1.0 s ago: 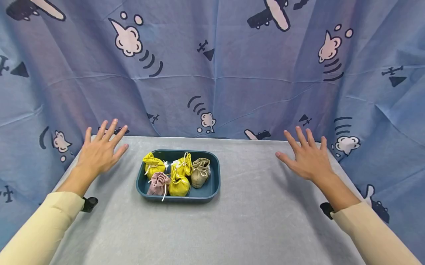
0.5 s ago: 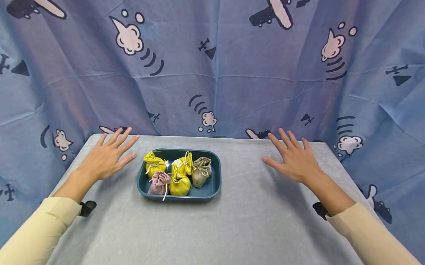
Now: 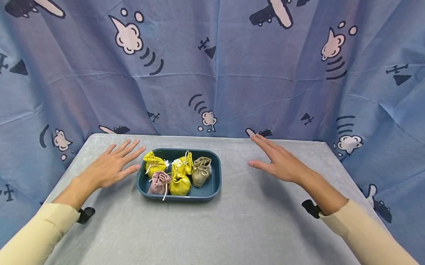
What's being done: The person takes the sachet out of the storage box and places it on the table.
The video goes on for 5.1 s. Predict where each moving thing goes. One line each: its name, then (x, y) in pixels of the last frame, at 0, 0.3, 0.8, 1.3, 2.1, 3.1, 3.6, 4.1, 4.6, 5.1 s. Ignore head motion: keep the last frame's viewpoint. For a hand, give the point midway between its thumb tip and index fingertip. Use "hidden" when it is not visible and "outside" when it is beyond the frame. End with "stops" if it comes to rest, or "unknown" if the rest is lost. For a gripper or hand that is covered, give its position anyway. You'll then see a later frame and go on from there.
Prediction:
tan drawstring sachet: (201, 172) (201, 172) (201, 172) (201, 172) (201, 172) (200, 174) (203, 173) (211, 160) (233, 152) (246, 152)
left hand: (151, 158) (153, 162) (152, 168) (152, 171) unknown
right hand: (256, 147) (248, 146) (237, 148) (227, 151) (209, 158) (204, 159) (208, 154) (222, 141) (243, 134) (257, 136)

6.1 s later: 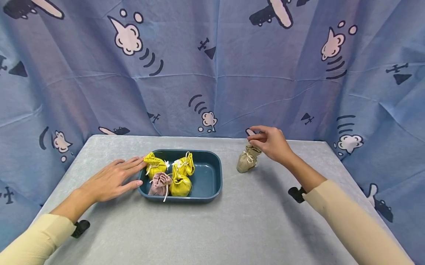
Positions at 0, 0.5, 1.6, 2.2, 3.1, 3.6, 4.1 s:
right hand: (256, 136) (228, 143) (185, 165) (179, 171) (176, 173) (177, 177) (179, 175)

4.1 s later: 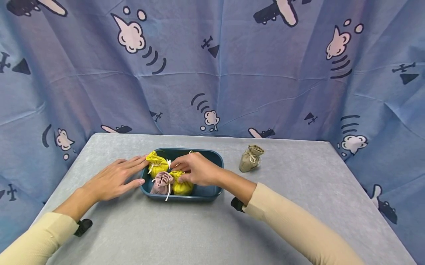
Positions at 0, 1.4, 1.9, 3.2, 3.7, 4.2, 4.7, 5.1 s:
yellow drawstring sachet: (182, 183) (192, 177) (204, 164) (238, 145) (236, 153) (233, 152) stops
right hand: (182, 174) (193, 159) (206, 146) (241, 131) (240, 140) (239, 141) (232, 142) (220, 147)

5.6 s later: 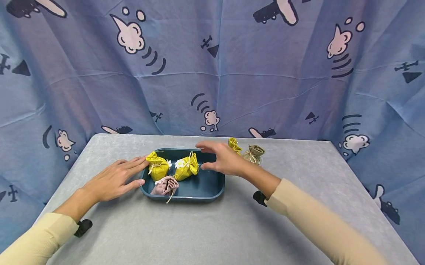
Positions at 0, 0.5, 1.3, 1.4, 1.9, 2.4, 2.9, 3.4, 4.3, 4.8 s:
yellow drawstring sachet: (187, 167) (187, 167) (187, 167) (187, 167) (181, 168) (179, 168) (181, 168) (184, 168) (198, 155) (220, 151)
right hand: (206, 157) (199, 161) (192, 159) (191, 160) (188, 162) (186, 161) (188, 160) (192, 157) (209, 143) (233, 139)

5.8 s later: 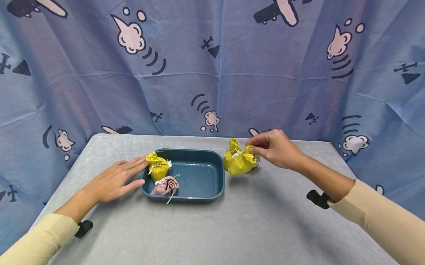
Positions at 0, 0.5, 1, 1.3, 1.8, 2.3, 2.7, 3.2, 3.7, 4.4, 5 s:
yellow drawstring sachet: (242, 162) (240, 169) (237, 172) stops
right hand: (255, 149) (251, 158) (248, 162) (246, 163) (234, 159) (208, 167) (193, 173) (181, 180) (173, 185) stops

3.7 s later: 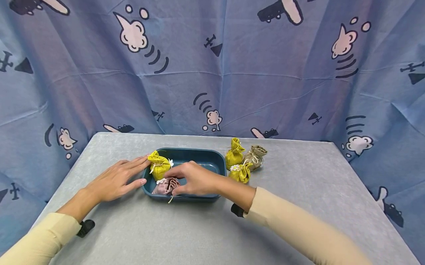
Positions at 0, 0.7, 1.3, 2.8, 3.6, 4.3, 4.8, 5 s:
pink drawstring sachet: (166, 186) (165, 188) (165, 189) (209, 162) (246, 153) (273, 157) (269, 168) (268, 171)
right hand: (175, 185) (173, 188) (174, 187) (217, 151) (257, 142) (285, 146) (281, 157) (279, 160)

